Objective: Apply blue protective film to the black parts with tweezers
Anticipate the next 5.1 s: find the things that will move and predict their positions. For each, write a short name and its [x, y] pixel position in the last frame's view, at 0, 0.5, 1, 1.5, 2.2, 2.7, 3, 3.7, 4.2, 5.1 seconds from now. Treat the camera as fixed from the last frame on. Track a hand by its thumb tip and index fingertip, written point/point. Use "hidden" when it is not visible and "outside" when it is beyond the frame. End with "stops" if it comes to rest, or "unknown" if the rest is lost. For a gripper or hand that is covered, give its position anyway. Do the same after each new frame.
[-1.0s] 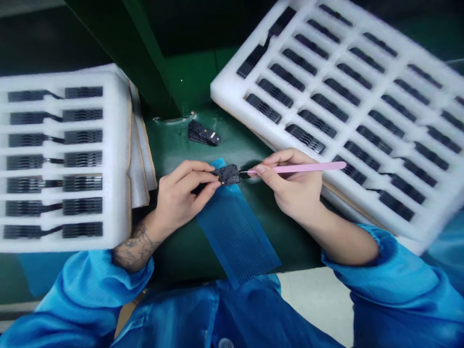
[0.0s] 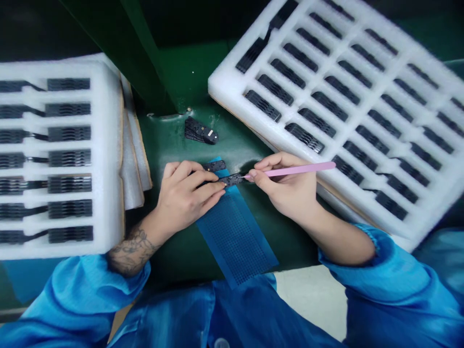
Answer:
pink tweezers: [290, 171] [289, 171] [289, 169] [288, 168] [294, 187] [263, 181] [265, 182] [259, 185] [302, 186] [277, 176]
left hand: [221, 190]/[223, 186] [220, 191]/[221, 187] [219, 190]/[222, 188] [223, 189]/[236, 179] [222, 192]/[227, 186] [217, 189]/[221, 183] [219, 188]/[224, 182] [219, 188]/[226, 179] [229, 205]/[227, 186] [227, 196]/[226, 188]
right hand: [249, 172]/[254, 169] [247, 171]/[253, 168] [247, 170]/[254, 169] [247, 172]/[253, 171] [265, 180]/[254, 168] [236, 190]/[256, 187] [238, 190]/[259, 185] [240, 189]/[251, 192] [270, 179]/[248, 179] [242, 190]/[246, 182]

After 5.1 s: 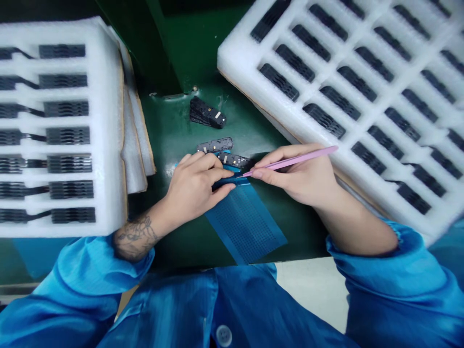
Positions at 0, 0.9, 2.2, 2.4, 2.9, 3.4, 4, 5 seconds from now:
pink tweezers: [290, 161] [302, 152] [300, 143] [299, 141] [329, 136] [283, 162] stops
flat black part: [215, 145] [220, 142] [231, 157] [228, 157] [234, 175] [217, 187] [225, 183] [228, 183]
blue protective film sheet: [243, 213] [234, 210] stops
left hand: [233, 184]/[232, 175] [208, 156]/[213, 149] [220, 171]/[228, 164] [220, 169]/[228, 164] [218, 197]/[231, 184] [229, 185]/[230, 172] [230, 187]/[231, 183] [227, 194]/[227, 189]
right hand: [249, 177]/[254, 168] [262, 157]/[262, 155] [263, 140]/[270, 146] [263, 139]/[270, 145] [291, 150]/[291, 138] [253, 169]/[271, 164] [249, 173]/[267, 168] [245, 175]/[263, 169]

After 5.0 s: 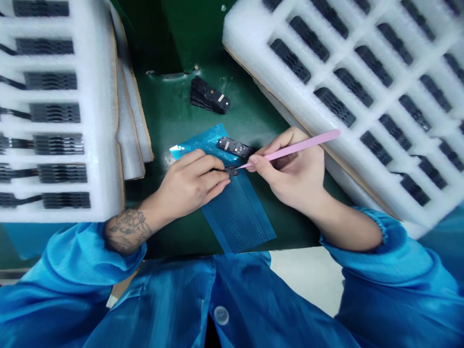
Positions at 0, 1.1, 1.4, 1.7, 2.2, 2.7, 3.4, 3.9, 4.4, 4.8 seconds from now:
pink tweezers: [290, 150] [287, 151] [286, 150] [287, 151] [285, 151] [286, 152] [272, 150] [314, 160] [289, 152] [284, 151]
flat black part: [229, 171] [231, 171] [231, 171] [231, 171] [231, 171] [231, 169] [210, 148] [166, 141] stops
flat black part: [235, 148] [235, 148] [235, 148] [235, 148] [235, 148] [235, 148] [235, 145] [224, 140] stops
left hand: [227, 183]/[228, 178] [227, 183]/[228, 179] [227, 182]/[228, 178] [226, 182]/[229, 178] [227, 181]/[229, 178] [227, 181]/[233, 172] [208, 158]/[207, 155] [223, 168]/[225, 157] [227, 163]/[227, 156] [227, 162]/[225, 161]
right hand: [248, 162]/[267, 157] [246, 160]/[260, 160] [245, 160]/[262, 159] [247, 161]/[263, 159] [244, 164]/[262, 160] [245, 162]/[263, 161] [248, 161]/[255, 160] [316, 152]/[264, 136] [249, 165]/[251, 154] [244, 161]/[247, 154]

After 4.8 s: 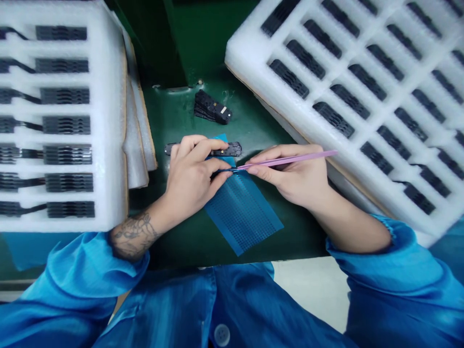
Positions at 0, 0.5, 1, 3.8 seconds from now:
pink tweezers: [286, 160] [285, 162] [302, 147] [316, 138]
flat black part: [228, 149] [228, 149] [229, 148] [219, 163]
left hand: [229, 171]/[228, 169] [230, 171]/[228, 170] [224, 168]/[228, 156] [216, 176]/[218, 174]
right hand: [247, 170]/[249, 163] [247, 172]/[249, 165] [262, 151]/[265, 152] [286, 166]/[269, 142]

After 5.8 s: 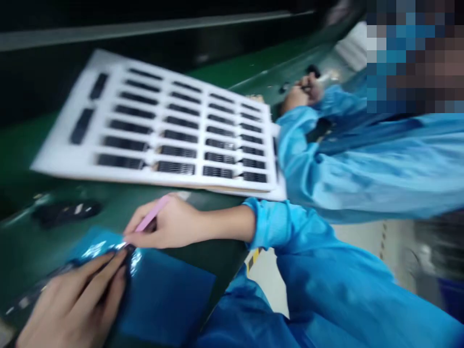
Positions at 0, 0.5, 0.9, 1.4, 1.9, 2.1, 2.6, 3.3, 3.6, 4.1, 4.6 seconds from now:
pink tweezers: [149, 217] [147, 244] [144, 247] [153, 245] [144, 234] [153, 238] [150, 236] [151, 238] [151, 238] [152, 231] [163, 215]
flat black part: [123, 253] [142, 256] [136, 264] [94, 289] [106, 270] [105, 271] [104, 260] [106, 264] stops
blue protective film sheet: [149, 285] [149, 285] [149, 285] [149, 285] [149, 285] [149, 285] [158, 291] [159, 288] [158, 289] [158, 289] [151, 305]
right hand: [127, 247]/[132, 240] [135, 267]/[134, 261] [145, 254]/[143, 257] [140, 259]/[140, 257] [132, 248]/[115, 245] [133, 249]/[128, 256] [135, 268]/[128, 258] [128, 267]/[123, 262] [127, 267]/[124, 262] [127, 260]/[130, 253] [135, 234]/[142, 231]

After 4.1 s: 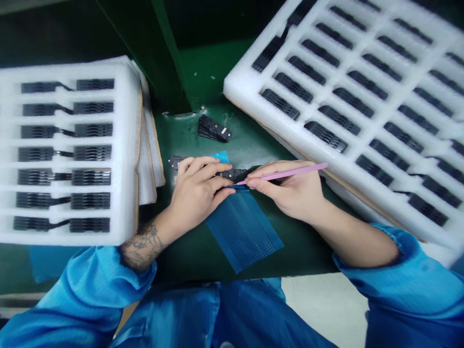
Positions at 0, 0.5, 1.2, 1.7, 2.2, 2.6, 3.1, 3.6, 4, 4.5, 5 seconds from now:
pink tweezers: [281, 174] [294, 166] [288, 171] [287, 171] [289, 171] [288, 170] [282, 180] [264, 187] [303, 181] [277, 185] [268, 183]
flat black part: [175, 162] [175, 162] [175, 162] [175, 162] [175, 162] [175, 162] [175, 162] [191, 171] [192, 164] stops
blue protective film sheet: [241, 221] [234, 227] [234, 227] [234, 227] [234, 227] [234, 227] [234, 227] [234, 227] [234, 227] [235, 225] [238, 222]
left hand: [233, 189]/[231, 185] [223, 188]/[228, 181] [224, 188]/[228, 182] [224, 187]/[232, 180] [224, 186]/[234, 180] [225, 187]/[235, 181] [227, 191]/[233, 188] [182, 180]/[192, 174] [229, 201]/[231, 191] [226, 198]/[223, 185] [227, 192]/[223, 187]
right hand: [246, 183]/[248, 180] [258, 167]/[259, 169] [253, 173]/[254, 172] [252, 173]/[254, 172] [254, 174]/[255, 173] [253, 174]/[254, 173] [252, 188]/[249, 176] [244, 189]/[246, 183] [281, 176]/[256, 160] [247, 199]/[245, 189] [237, 192]/[237, 187]

